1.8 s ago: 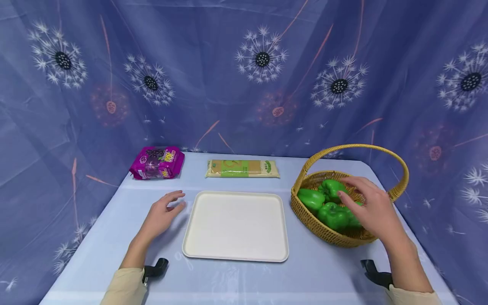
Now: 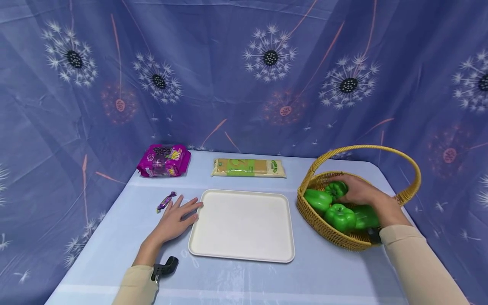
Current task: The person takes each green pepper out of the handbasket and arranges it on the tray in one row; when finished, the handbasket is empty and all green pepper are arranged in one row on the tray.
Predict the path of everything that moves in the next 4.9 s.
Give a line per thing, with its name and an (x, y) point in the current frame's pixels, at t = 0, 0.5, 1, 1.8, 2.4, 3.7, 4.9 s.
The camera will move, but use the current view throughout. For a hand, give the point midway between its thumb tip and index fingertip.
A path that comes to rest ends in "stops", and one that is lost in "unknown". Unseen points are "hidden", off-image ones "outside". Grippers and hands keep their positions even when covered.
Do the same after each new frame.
green bell pepper: (336, 191) (339, 187) (342, 185) (340, 186) (340, 184) (347, 183) (322, 195)
right hand: (334, 193) (339, 187) (341, 181) (340, 177) (340, 175) (345, 173) (317, 188)

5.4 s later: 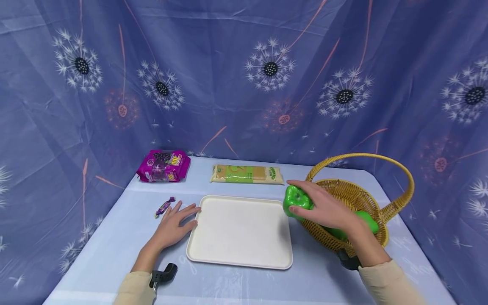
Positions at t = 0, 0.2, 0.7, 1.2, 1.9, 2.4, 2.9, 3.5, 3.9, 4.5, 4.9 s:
green bell pepper: (297, 202) (287, 202) (272, 199) (257, 197) (242, 196) (232, 198) (223, 196) (213, 195) (209, 195) stops
right hand: (290, 197) (281, 197) (265, 195) (250, 193) (236, 191) (228, 197) (224, 195) (212, 194) (208, 193) (216, 188) (223, 184)

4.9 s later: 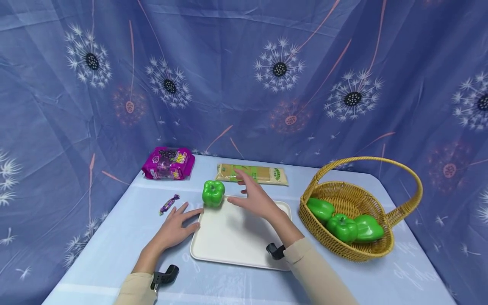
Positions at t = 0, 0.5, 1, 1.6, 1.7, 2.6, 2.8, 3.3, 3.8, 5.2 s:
green bell pepper: (320, 208) (320, 208) (320, 208) (320, 208) (320, 208) (325, 201) (325, 200) (323, 201) (332, 197) (334, 198)
right hand: (229, 183) (249, 189) (284, 201) (322, 198) (324, 197) (336, 193) (334, 190) (329, 193) stops

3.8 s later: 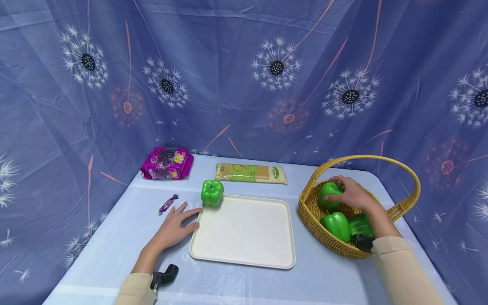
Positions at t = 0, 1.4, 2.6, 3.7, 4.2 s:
green bell pepper: (330, 195) (333, 196) (333, 195) (318, 203) (288, 199)
right hand: (329, 190) (327, 190) (329, 188) (311, 201) (281, 197)

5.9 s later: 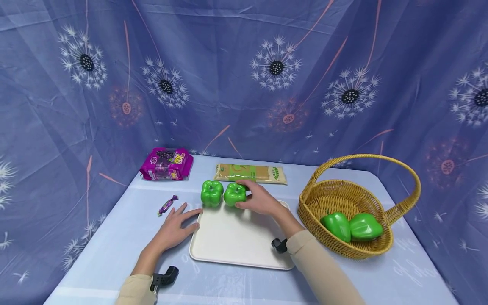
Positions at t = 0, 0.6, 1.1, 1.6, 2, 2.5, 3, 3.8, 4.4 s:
green bell pepper: (335, 226) (335, 226) (335, 226) (335, 226) (335, 226) (335, 226) (335, 226) (339, 230) (335, 213)
right hand: (235, 195) (232, 194) (235, 190) (255, 185) (272, 188) (306, 190) (321, 197) (328, 215) (331, 190)

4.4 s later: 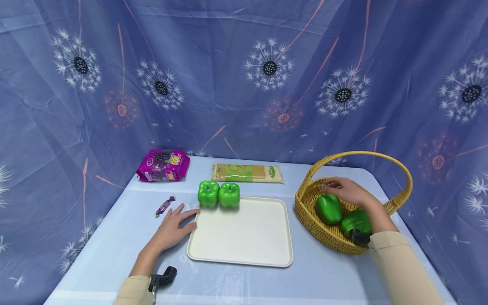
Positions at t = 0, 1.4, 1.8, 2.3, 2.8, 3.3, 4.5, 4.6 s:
green bell pepper: (329, 209) (326, 197) (326, 198) (327, 193) (328, 191) (330, 193) (312, 203) (309, 204)
right hand: (326, 187) (322, 194) (320, 197) (322, 190) (323, 186) (329, 189) (309, 200) (305, 201)

